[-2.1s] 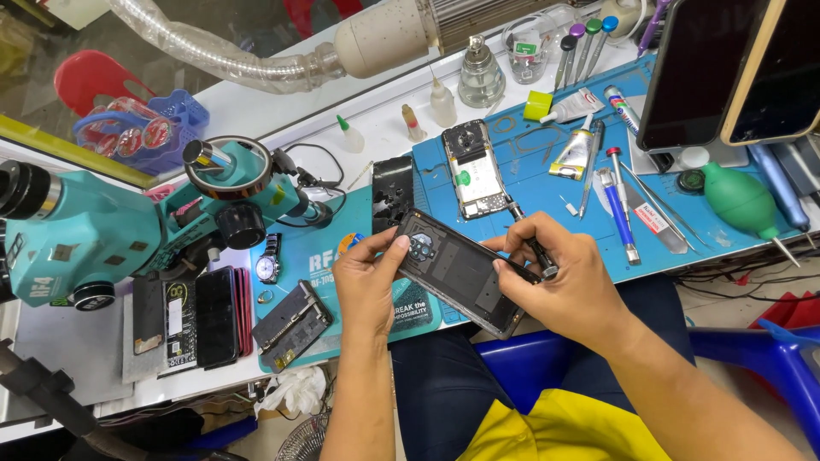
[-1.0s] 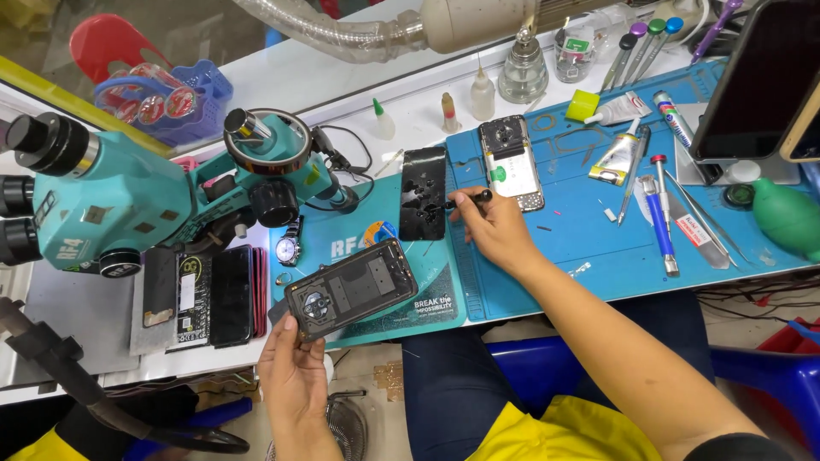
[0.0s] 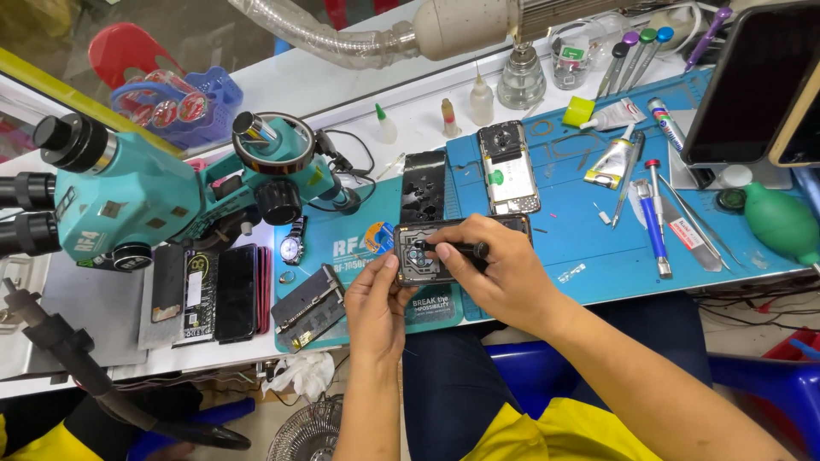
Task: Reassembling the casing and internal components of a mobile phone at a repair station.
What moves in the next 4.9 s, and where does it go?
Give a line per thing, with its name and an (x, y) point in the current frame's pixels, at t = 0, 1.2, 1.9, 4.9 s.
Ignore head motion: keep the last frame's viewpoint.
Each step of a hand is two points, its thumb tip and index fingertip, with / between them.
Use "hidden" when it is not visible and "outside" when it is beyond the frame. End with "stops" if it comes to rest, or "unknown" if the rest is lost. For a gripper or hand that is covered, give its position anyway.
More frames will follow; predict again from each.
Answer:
black phone back cover: (459, 248) (459, 237) (443, 257) hidden
black screwdriver: (461, 248) (455, 259) (507, 253) outside
right hand: (441, 242)/(429, 238) (438, 257)/(429, 253) (495, 242)/(486, 248) outside

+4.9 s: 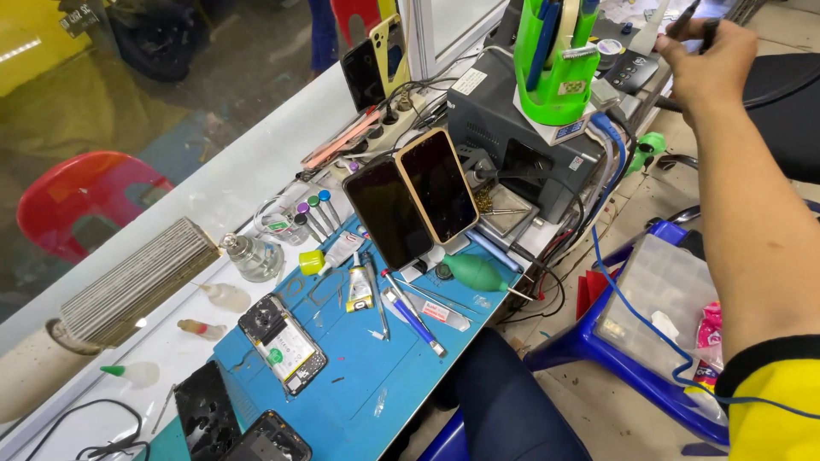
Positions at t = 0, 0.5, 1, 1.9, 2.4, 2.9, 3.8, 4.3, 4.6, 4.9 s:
black phone back cover: hidden hidden hidden outside outside outside outside outside (258, 449) (292, 375)
black screwdriver: (709, 35) (670, 57) (572, 152) (313, 407) (303, 460) (312, 432) (367, 331) (389, 291) stops
right hand: (658, 34)/(671, 29) (631, 67)/(650, 51) (582, 122)/(591, 97) (295, 426)/(279, 418) outside (290, 448)/(283, 453) (377, 326)/(358, 307) outside outside (338, 364)/(299, 373)

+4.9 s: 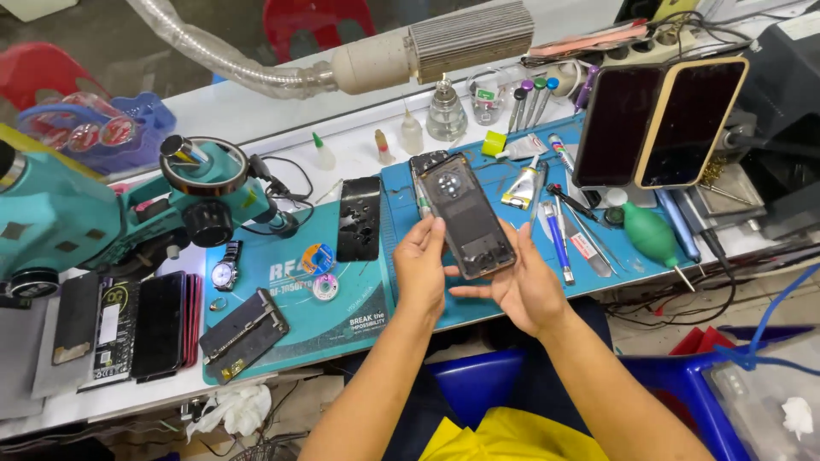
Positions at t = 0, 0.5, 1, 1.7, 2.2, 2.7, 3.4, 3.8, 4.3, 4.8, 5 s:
black phone back cover: (466, 215) (513, 207) (517, 207) (493, 198) (462, 221) (458, 230) (448, 245) (430, 258) (416, 274) (477, 231) (517, 207)
phone body with exposed battery: (425, 182) (438, 190) (442, 189) (440, 236) (439, 236) (454, 235) (448, 248) (430, 259) (417, 275) (437, 299) (447, 305)
left hand: (438, 224)/(437, 215) (448, 197)/(404, 164) (457, 195)/(422, 180) (442, 249)/(421, 221) (451, 248)/(432, 220) (450, 248)/(435, 219) (424, 248)/(446, 253) (396, 262)/(417, 261) (376, 278)/(407, 260) (443, 300)/(420, 277) (460, 314)/(412, 277)
right hand: (523, 223)/(475, 215) (563, 216)/(509, 220) (566, 218)/(512, 225) (515, 241)/(505, 209) (478, 268)/(477, 230) (473, 273)/(467, 235) (462, 291)/(455, 254) (461, 303)/(479, 247) (433, 318)/(432, 278) (515, 253)/(490, 250) (557, 232)/(530, 232)

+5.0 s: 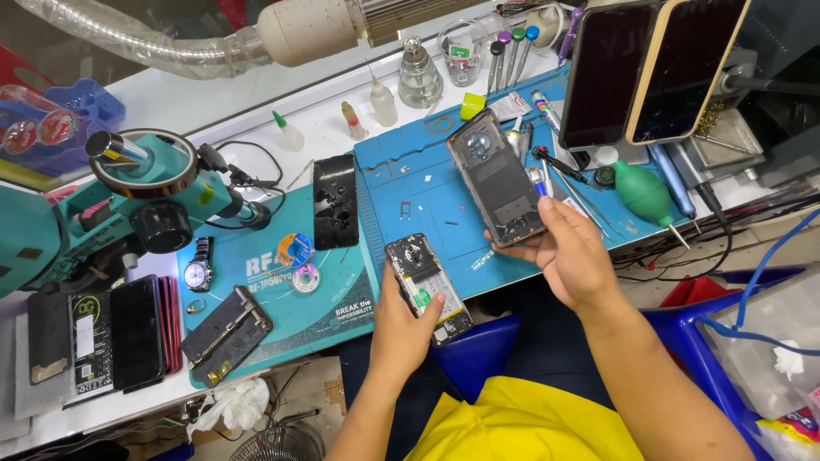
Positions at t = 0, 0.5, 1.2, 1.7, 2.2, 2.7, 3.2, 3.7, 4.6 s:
black phone back cover: (495, 178) (467, 197) (361, 265) (394, 251) (395, 250) (417, 254) (425, 255) (428, 258) (431, 259)
phone body with exposed battery: (428, 289) (430, 285) (423, 312) stops
tiny dark side button strip: (451, 223) (450, 226) (448, 229) (445, 208) (443, 196) (434, 203) (411, 216) hidden hidden
left hand: (444, 296)/(391, 261) (439, 289)/(393, 245) (303, 276)/(386, 229) (347, 251)/(405, 221) (345, 255)/(363, 202) (389, 257)/(370, 203) (413, 261)/(377, 203) (416, 263)/(383, 207) (417, 264)/(407, 215)
right hand: (539, 202)/(510, 204) (518, 213)/(486, 221) (451, 228)/(450, 223) (453, 209)/(453, 211) (453, 202)/(442, 183) (437, 208)/(434, 194) (422, 217)/(415, 209) (421, 215)/(414, 206) (428, 217)/(427, 204)

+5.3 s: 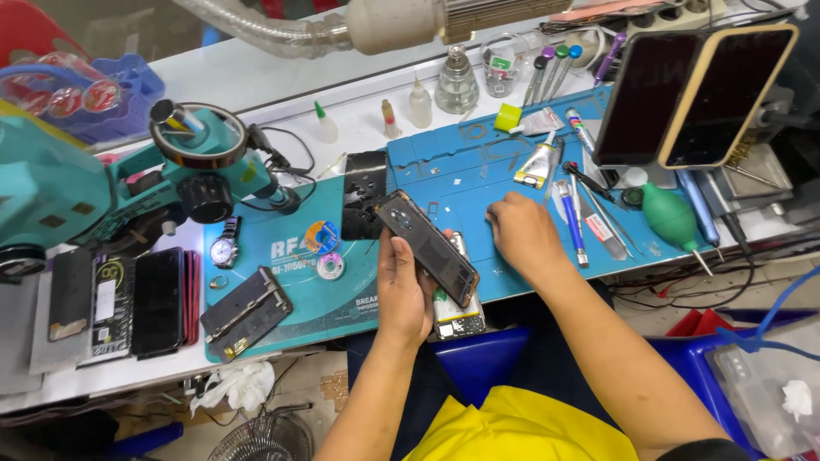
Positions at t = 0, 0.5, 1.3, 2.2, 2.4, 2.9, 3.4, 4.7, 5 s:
black phone back cover: (427, 247) (438, 257) (457, 252) (463, 256) (441, 246) (487, 218) (529, 205) (477, 232) (465, 233)
phone body with exposed battery: (455, 301) (455, 301) (455, 301) (455, 301) (455, 301) (455, 301) (459, 286) (475, 237) (463, 239)
left hand: (395, 237)/(401, 206) (412, 249)/(423, 215) (443, 255)/(436, 214) (444, 257)/(440, 218) (420, 235)/(409, 211) (404, 302)/(394, 286) (454, 322)/(448, 317) (452, 246)/(468, 224) (447, 245)/(462, 232)
right hand: (494, 217)/(494, 216) (479, 216)/(481, 216) (462, 232)/(464, 226) (471, 237)/(476, 226) (470, 257)/(471, 241) (519, 250)/(517, 240) (564, 246)/(570, 223) (532, 242)/(527, 221) (534, 234)/(534, 213)

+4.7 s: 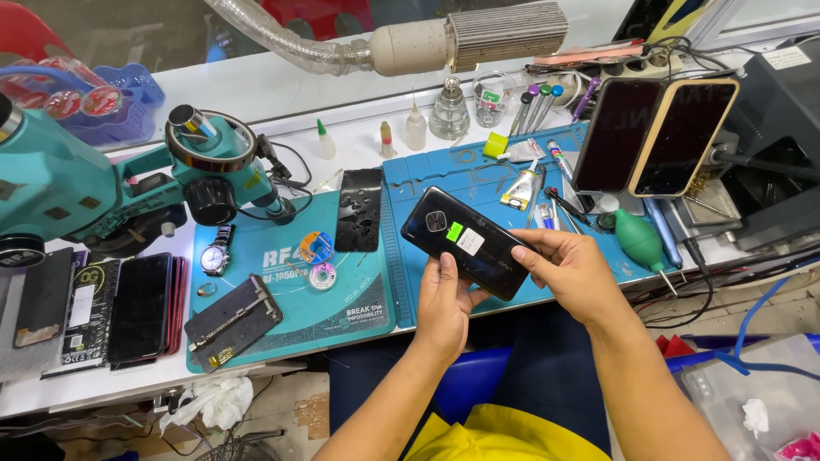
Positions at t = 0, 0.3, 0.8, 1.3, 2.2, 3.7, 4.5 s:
black phone back cover: (468, 242) (457, 243) (454, 251) (469, 262) (448, 257) (454, 255) (447, 259)
phone body with exposed battery: (468, 245) (460, 242) (464, 243) (486, 244) (438, 251) (458, 240) (484, 238)
left hand: (445, 254)/(460, 235) (440, 253)/(454, 242) (441, 263)/(451, 255) (454, 280)/(466, 266) (440, 263)/(430, 242) (438, 255)/(444, 248) (403, 251)/(412, 237)
right hand: (519, 253)/(514, 234) (521, 245)/(520, 226) (512, 249)/(501, 268) (476, 240)/(471, 227) (456, 292)/(447, 252) (478, 260)/(475, 217) (474, 259)/(473, 241)

